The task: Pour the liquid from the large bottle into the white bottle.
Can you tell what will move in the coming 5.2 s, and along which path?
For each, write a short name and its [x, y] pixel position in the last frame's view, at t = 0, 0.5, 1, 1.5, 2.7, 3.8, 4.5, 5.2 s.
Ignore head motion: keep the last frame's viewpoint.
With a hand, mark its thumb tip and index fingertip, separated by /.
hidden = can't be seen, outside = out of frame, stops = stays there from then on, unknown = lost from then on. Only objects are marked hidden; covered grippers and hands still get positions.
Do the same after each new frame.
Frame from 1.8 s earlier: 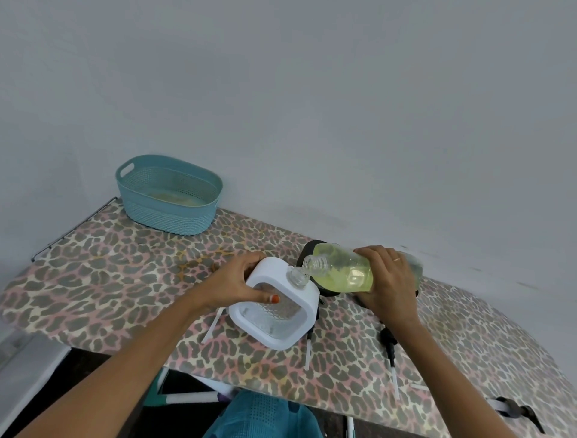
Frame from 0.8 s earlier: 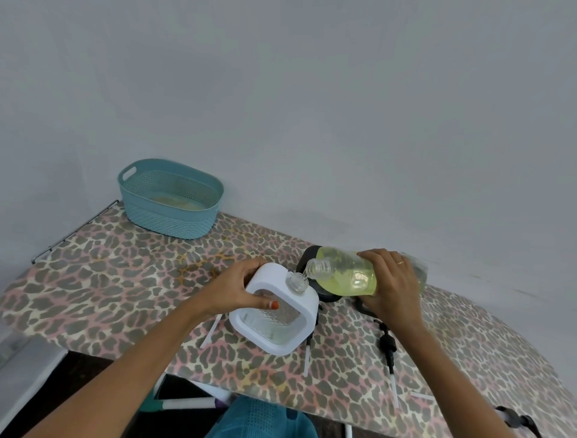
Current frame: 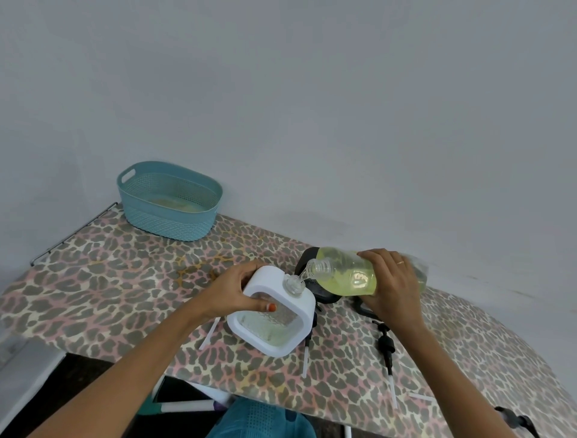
large clear bottle: [365, 273] [366, 272] [368, 270] [369, 270] [371, 270] [374, 271] stops
white square dispenser bottle: [271, 312] [270, 312] [271, 313] [272, 313] [272, 316] [279, 318] stops
left hand: [278, 308]/[280, 276] [277, 310]/[278, 278] [276, 310]/[278, 278] [277, 310]/[278, 279] [277, 313]/[277, 279] [284, 316]/[280, 279] [284, 320]/[281, 280] [284, 322]/[280, 283]
right hand: [354, 287]/[361, 254] [357, 285]/[362, 252] [361, 284]/[364, 250] [363, 284]/[364, 250] [361, 284]/[364, 250] [368, 288]/[367, 251] stops

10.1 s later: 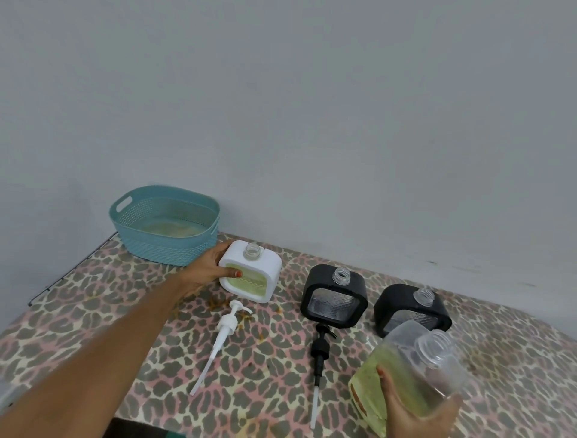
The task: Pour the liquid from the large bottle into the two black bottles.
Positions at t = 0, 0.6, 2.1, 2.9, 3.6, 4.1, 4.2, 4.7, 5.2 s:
large clear bottle: hidden [402, 379] [403, 383] [403, 351] [404, 343] [408, 341] [409, 340] [415, 341] [420, 339]
black square dispenser bottle: [334, 296] [334, 296] [296, 326] [285, 379] [294, 378] [295, 381] stops

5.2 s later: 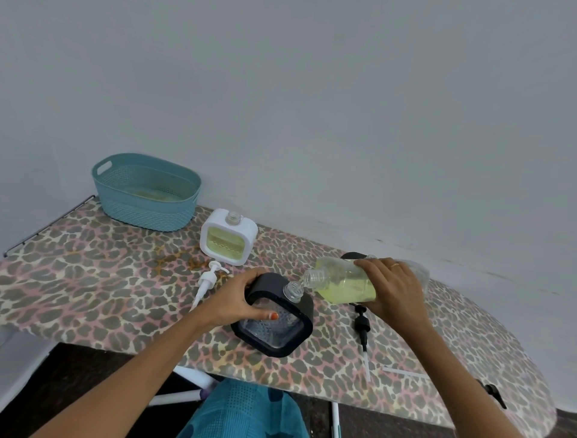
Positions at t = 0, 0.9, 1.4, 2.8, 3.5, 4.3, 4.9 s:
large clear bottle: [365, 282] [371, 279] [375, 278] [378, 278] stops
right hand: [353, 298]/[359, 261] [362, 295]/[364, 258] [357, 296]/[367, 258] [363, 292]/[371, 258] [363, 292]/[373, 255] [363, 294]/[373, 258] [358, 287]/[374, 255]

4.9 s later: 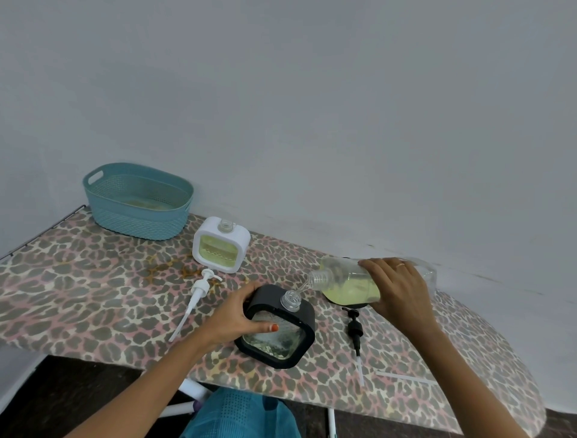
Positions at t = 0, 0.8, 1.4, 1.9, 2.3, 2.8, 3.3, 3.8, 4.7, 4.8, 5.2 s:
large clear bottle: [372, 281] [375, 280] [376, 281] [376, 281] [376, 282] [375, 282] [371, 284] [362, 292] [343, 324] stops
black square dispenser bottle: [275, 326] [275, 325] [277, 326] [277, 327] [278, 328] [279, 326] [279, 327] [281, 325] [295, 269] [300, 263] [295, 261]
left hand: [282, 326]/[276, 295] [281, 327]/[276, 293] [281, 327]/[276, 291] [284, 326]/[276, 292] [284, 329]/[277, 294] [285, 329]/[276, 294] [286, 329]/[278, 295] [286, 326]/[279, 292] [290, 271]/[282, 244] [295, 266]/[287, 238] [292, 263]/[282, 237]
right hand: [349, 292]/[364, 260] [358, 298]/[365, 261] [371, 293]/[365, 262] [370, 299]/[366, 263] [372, 297]/[366, 262] [368, 296]/[365, 264] [362, 296]/[361, 265] [348, 314]/[355, 272] [322, 324]/[354, 317] [317, 321]/[353, 315] [319, 320]/[359, 315]

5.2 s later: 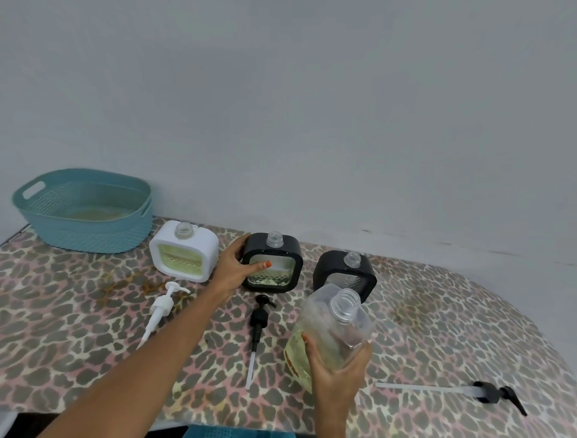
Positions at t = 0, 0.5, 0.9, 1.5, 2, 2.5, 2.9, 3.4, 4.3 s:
large clear bottle: [327, 337] [327, 337] [328, 337] [329, 336] [330, 335] [328, 338] [327, 335] [321, 306] [341, 301]
black square dispenser bottle: [344, 275] [344, 275] [344, 275] [346, 278] [357, 247] [252, 249] [222, 324] [216, 346] [227, 362]
left hand: [269, 265]/[256, 234] [264, 271]/[256, 241] [290, 252]/[280, 220] [343, 288]/[336, 254] [357, 254]/[345, 216] [253, 255]/[236, 208] [225, 328]/[210, 278] [222, 357]/[215, 296] [234, 364]/[237, 306]

